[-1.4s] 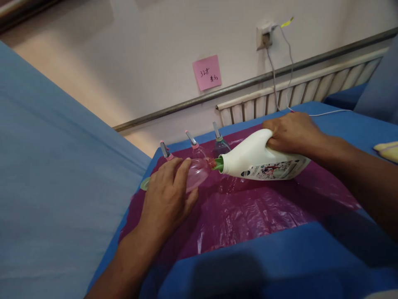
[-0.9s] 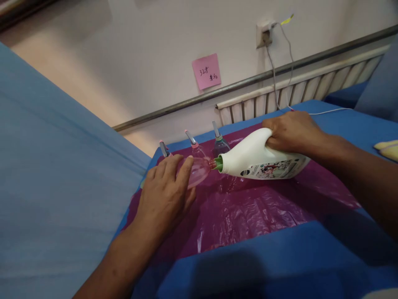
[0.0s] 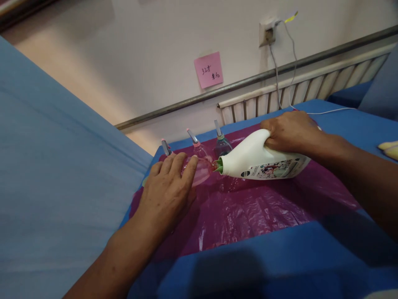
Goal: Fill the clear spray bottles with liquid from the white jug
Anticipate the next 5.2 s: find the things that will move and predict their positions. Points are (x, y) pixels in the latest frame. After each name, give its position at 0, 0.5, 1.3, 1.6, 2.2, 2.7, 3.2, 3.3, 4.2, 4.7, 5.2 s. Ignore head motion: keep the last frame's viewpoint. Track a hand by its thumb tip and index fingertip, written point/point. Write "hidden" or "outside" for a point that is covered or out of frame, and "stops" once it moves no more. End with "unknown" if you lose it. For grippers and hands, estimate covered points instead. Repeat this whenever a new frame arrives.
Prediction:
white jug with green spout: (264, 159) (264, 159) (264, 159) (263, 159) (263, 159) (263, 159) (263, 159) (264, 158) (266, 157) (279, 149) (306, 140)
clear pink spray bottle: (198, 172) (199, 171) (200, 170) (201, 169) (202, 167) (203, 165) (207, 163) (208, 163) (206, 159) (206, 156) (226, 165)
left hand: (185, 183)/(195, 161) (185, 180)/(196, 159) (186, 178)/(196, 158) (187, 177)/(197, 157) (187, 176)/(198, 158) (187, 172)/(200, 156) (190, 165)/(204, 156) (192, 163)/(206, 156) (187, 166)/(207, 150) (206, 170)/(204, 140) (232, 174)/(219, 155)
right hand: (262, 138)/(265, 136) (262, 137)/(264, 136) (263, 137)/(265, 136) (263, 137)/(263, 136) (262, 137)/(263, 136) (263, 137)/(264, 135) (263, 136)/(265, 135) (263, 136)/(265, 135) (266, 135)/(267, 133) (288, 127)/(289, 128) (327, 125)/(327, 125)

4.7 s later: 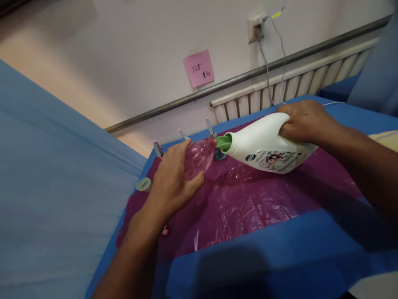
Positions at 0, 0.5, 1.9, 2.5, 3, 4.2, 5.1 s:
white jug with green spout: (271, 146) (301, 129) (295, 139) stops
clear pink spray bottle: (197, 158) (218, 165) (240, 175) (240, 174) (235, 175) hidden (235, 174)
pink and grey spray head: (165, 231) (165, 231) (165, 231) (162, 244) (188, 113) (234, 156) (235, 157)
left hand: (198, 171)/(193, 141) (224, 174)/(211, 155) (239, 179)/(227, 165) (245, 186)/(231, 164) (240, 184)/(229, 163) unknown
right hand: (277, 125)/(279, 126) (314, 121)/(315, 121) (176, 237)/(167, 243) (155, 244)/(151, 235) (178, 135)/(155, 93) (229, 163)/(226, 146) (232, 165)/(225, 154)

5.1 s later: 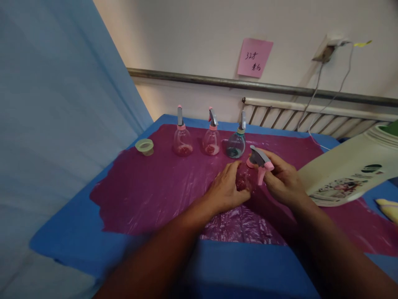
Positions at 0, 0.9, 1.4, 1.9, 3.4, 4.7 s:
pink and grey spray head: (260, 160) (261, 160) (262, 159) (258, 160) (253, 156) (257, 152)
left hand: (248, 191)/(245, 166) (250, 183)/(252, 155) (250, 182)/(251, 154) (251, 183)/(250, 153) (249, 183)/(240, 149) (247, 185)/(247, 160)
right hand: (257, 166)/(252, 152) (252, 167)/(253, 156) (252, 166)/(251, 152) (250, 167)/(254, 156) (253, 165)/(258, 142) (249, 167)/(258, 147)

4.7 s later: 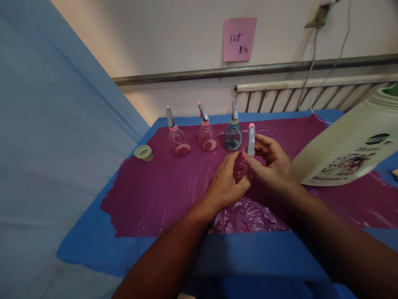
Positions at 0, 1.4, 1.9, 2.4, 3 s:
clear pink spray bottle: (242, 169) hidden (233, 173) (234, 172) (234, 170)
pink and grey spray head: (251, 141) (240, 151) (238, 154) (238, 154) (239, 147)
right hand: (245, 158)/(252, 136) (241, 167)/(238, 156) (241, 166)/(237, 155) (243, 166)/(237, 155) (243, 163)/(238, 149)

